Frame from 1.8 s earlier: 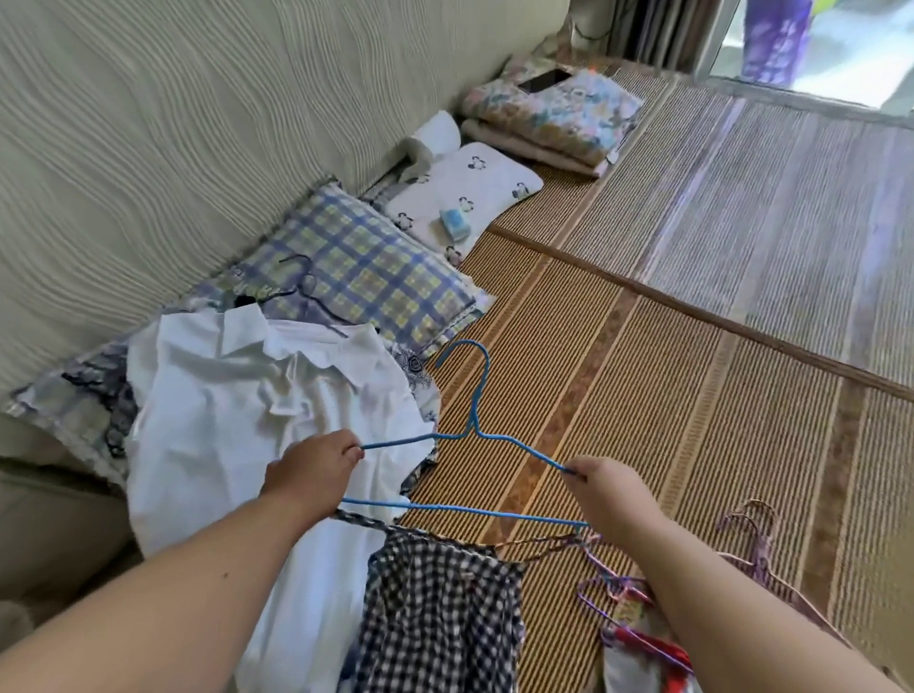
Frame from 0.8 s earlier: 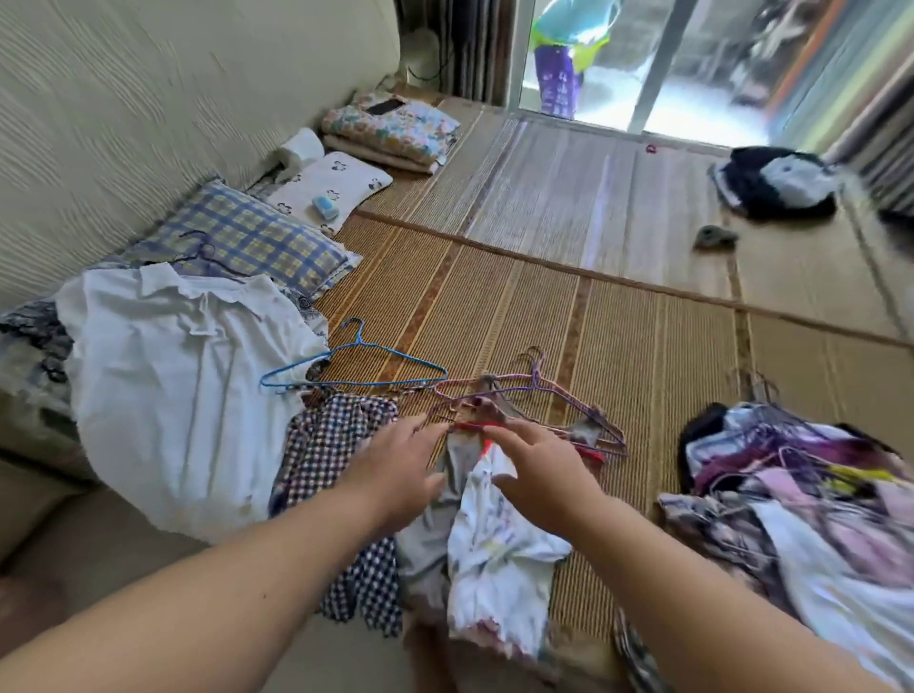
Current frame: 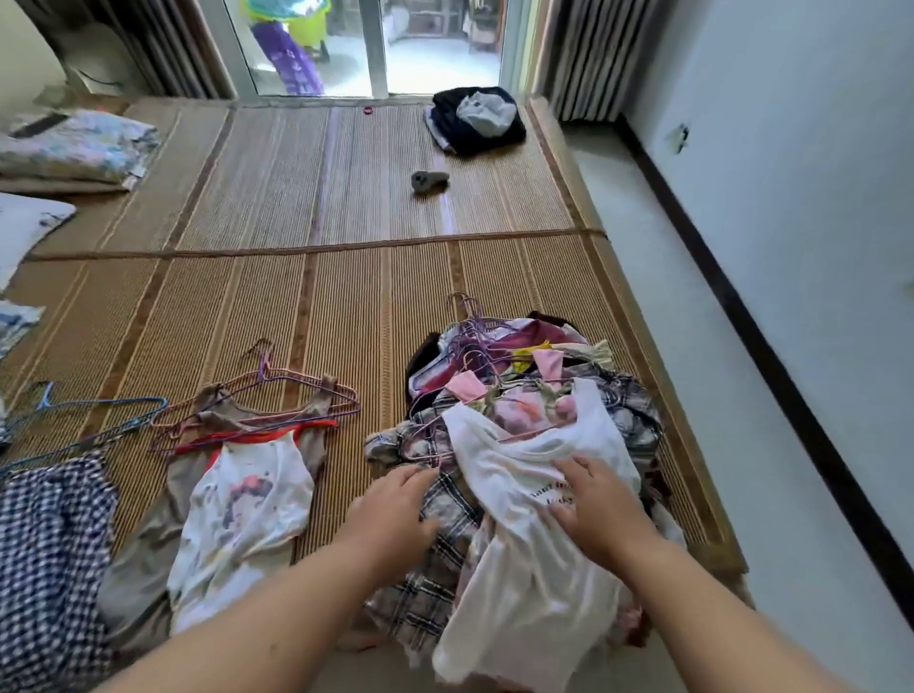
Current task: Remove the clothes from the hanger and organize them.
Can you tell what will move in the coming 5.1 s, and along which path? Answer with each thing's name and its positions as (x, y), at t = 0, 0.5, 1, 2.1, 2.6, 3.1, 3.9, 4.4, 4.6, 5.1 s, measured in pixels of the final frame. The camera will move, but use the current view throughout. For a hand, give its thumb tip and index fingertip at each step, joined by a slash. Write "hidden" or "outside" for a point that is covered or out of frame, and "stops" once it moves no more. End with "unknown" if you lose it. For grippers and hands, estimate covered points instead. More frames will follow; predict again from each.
white lettered tank top on hanger: (528, 529) (553, 512) (552, 505) (162, 683) (196, 549) (265, 477) (269, 490) stops
pink floral dress on hanger: (517, 410) (517, 410) (517, 410) (517, 410) (517, 410) (517, 410) (517, 410) (517, 410) (517, 410) (553, 467)
left hand: (443, 513)/(438, 457) (488, 422)/(476, 393) (483, 441)/(464, 410) outside outside/(5, 438) (157, 374)/(158, 384) (253, 411)/(237, 377) (406, 524)/(409, 467) (461, 505)/(462, 454) (502, 406)/(489, 381)
right hand: (546, 498)/(548, 453) (575, 391)/(572, 373) (571, 391)/(569, 396) (224, 481)/(218, 511) (263, 388)/(269, 403) (304, 355)/(305, 365) (308, 401)/(309, 356) (478, 507)/(485, 449) (551, 472)/(566, 426) (553, 376)/(574, 348)

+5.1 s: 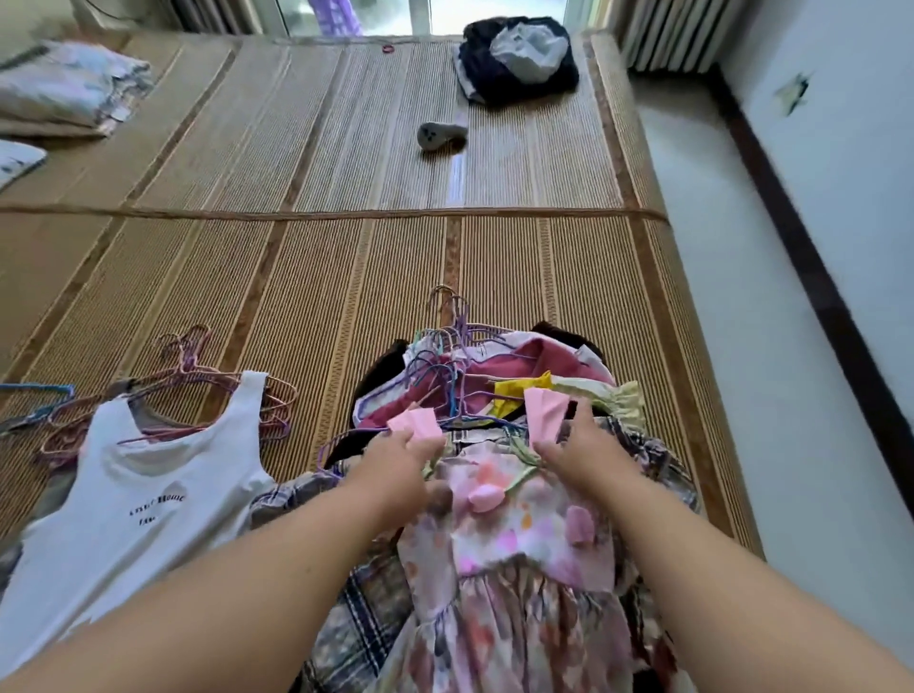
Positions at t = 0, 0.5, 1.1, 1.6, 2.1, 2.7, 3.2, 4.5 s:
pink floral dress on hanger: (514, 586) (513, 556) (368, 624) outside outside outside outside outside
left hand: (448, 479)/(442, 432) (411, 436)/(383, 374) outside unknown
right hand: (537, 439)/(580, 394) (543, 395)/(550, 373) unknown

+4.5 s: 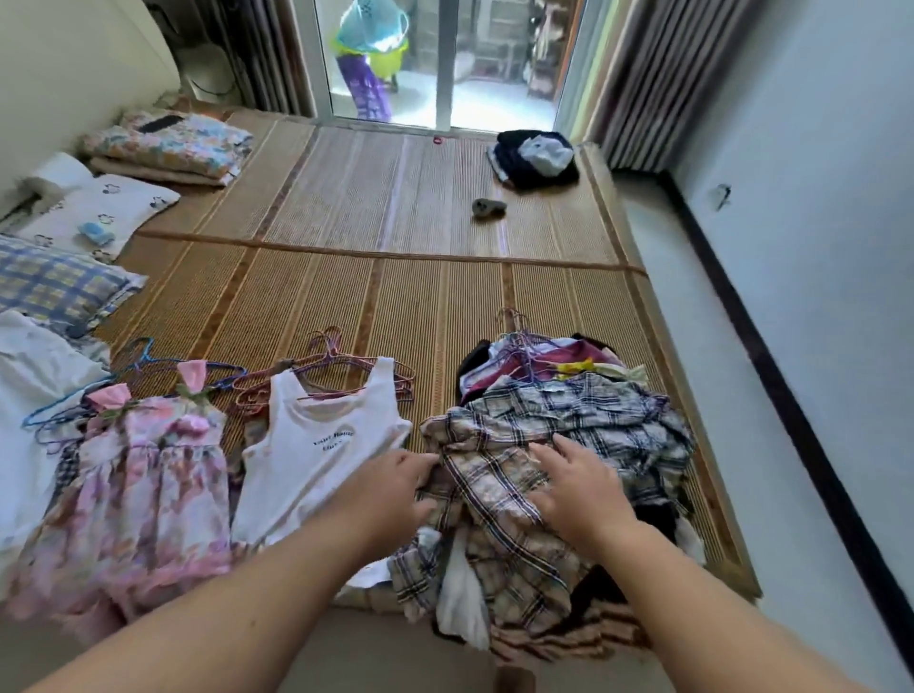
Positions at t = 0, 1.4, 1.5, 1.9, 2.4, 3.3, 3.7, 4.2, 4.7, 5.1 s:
plaid shirt on blue hanger: (521, 493) (555, 478) (562, 466) (602, 453) (846, 485) outside (879, 278) (726, 219) (625, 250) (584, 286)
left hand: (436, 495)/(437, 445) (530, 384)/(515, 348) (537, 383)/(524, 344) (662, 335)/(650, 352) outside outside (910, 181)/outside (741, 173)/(758, 166) (617, 198)/(613, 199) (558, 245)/(555, 247)
right hand: (528, 486)/(529, 437) (630, 380)/(628, 373) (654, 370)/(652, 364) (871, 382)/(877, 373) outside outside outside (780, 91)/(771, 93) (625, 137)/(617, 142) (566, 199)/(550, 197)

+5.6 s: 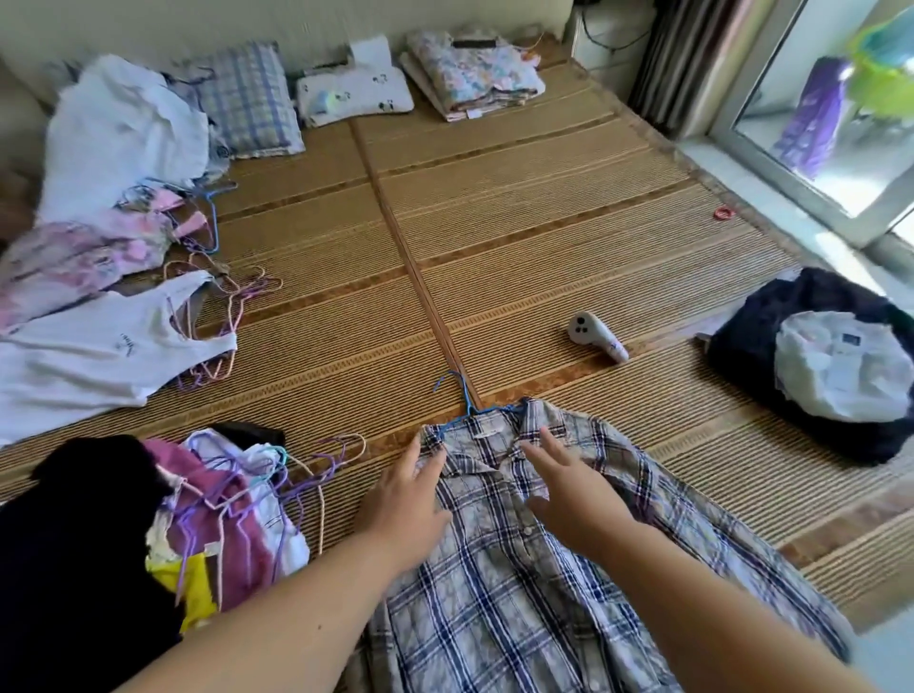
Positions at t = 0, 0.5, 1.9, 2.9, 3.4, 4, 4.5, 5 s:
black T-shirt on purple hanger: (79, 572) (79, 572) (5, 638) outside outside outside outside outside
left hand: (448, 502)/(439, 438) outside/(237, 607) outside outside unknown
right hand: (530, 494)/(518, 431) outside/(314, 571) (151, 599)/(167, 592) outside unknown

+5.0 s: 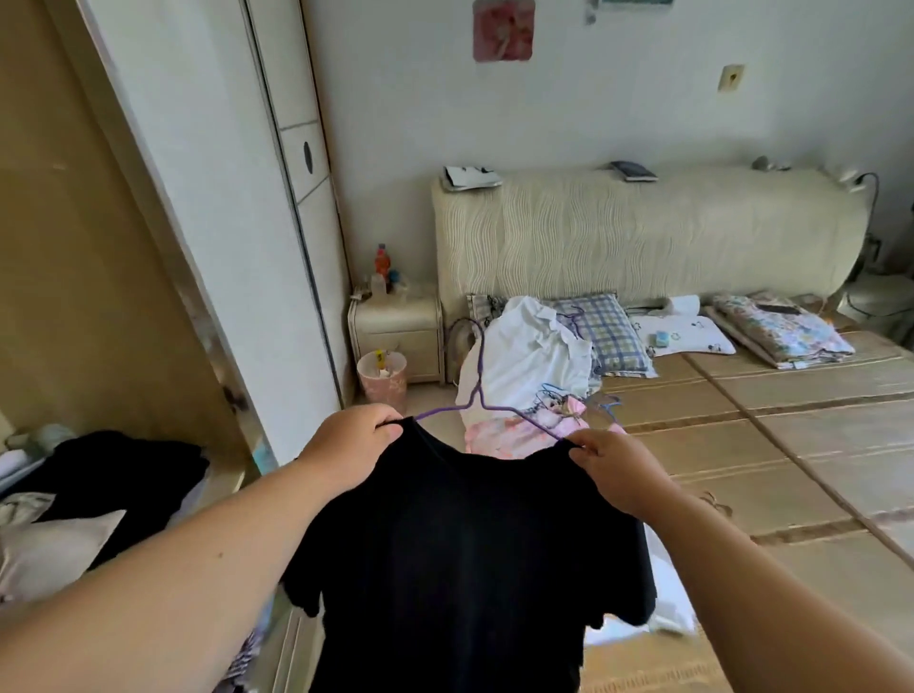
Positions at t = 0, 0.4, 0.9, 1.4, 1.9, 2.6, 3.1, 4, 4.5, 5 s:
black T-shirt on purple hanger: (464, 564) (461, 377) (479, 287) (516, 310) (539, 337) (525, 345) stops
left hand: (397, 421)/(407, 426) (420, 285)/(418, 292) (474, 231)/(469, 233) (513, 263)/(510, 265) (537, 292)/(532, 292) (568, 284)/(585, 278) (536, 315)/(563, 314) (543, 543)/(580, 577) outside outside
right hand: (572, 449)/(562, 443) (539, 306)/(536, 306) (548, 265)/(545, 266) (570, 287)/(567, 290) (579, 315)/(579, 318) (570, 292)/(594, 283) (527, 328)/(554, 333) (532, 563)/(578, 603) outside outside

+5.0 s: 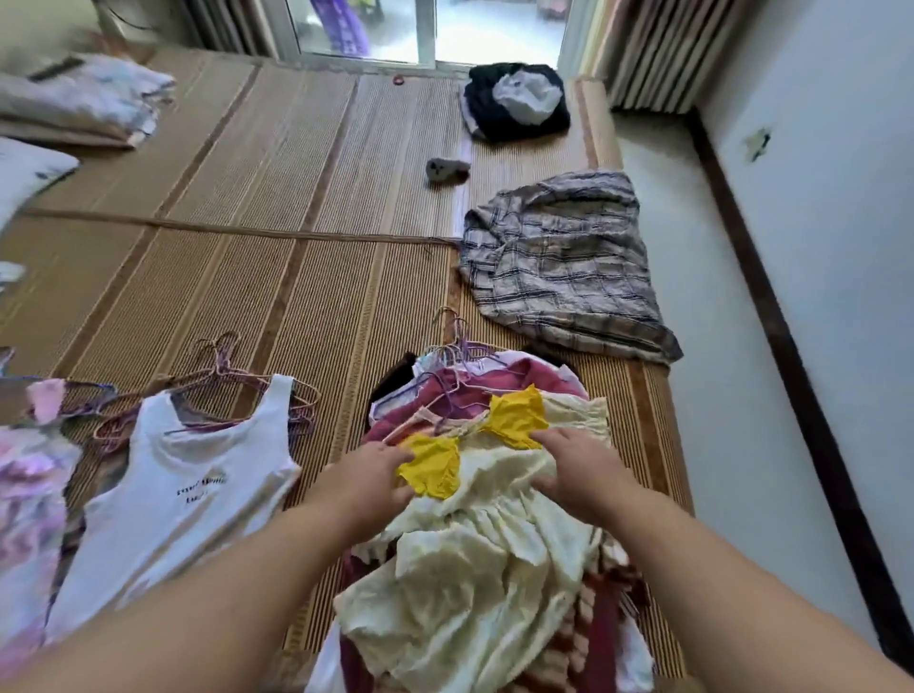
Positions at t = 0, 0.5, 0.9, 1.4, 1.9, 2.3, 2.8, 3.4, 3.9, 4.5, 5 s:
pale dress with yellow collar on hanger: (478, 550) (497, 515) (500, 519) (428, 486) (142, 544) outside (25, 572) (126, 530) (86, 531) (49, 486) (49, 486)
left hand: (417, 480)/(418, 443) (418, 457)/(415, 433) (402, 458)/(405, 448) (164, 460)/(203, 445) outside outside outside outside outside outside (355, 568)/(368, 497)
right hand: (524, 472)/(527, 421) (502, 408)/(497, 390) (506, 422)/(502, 418) (403, 376)/(402, 381) outside outside outside outside outside (122, 647)/(130, 560) (481, 546)/(480, 479)

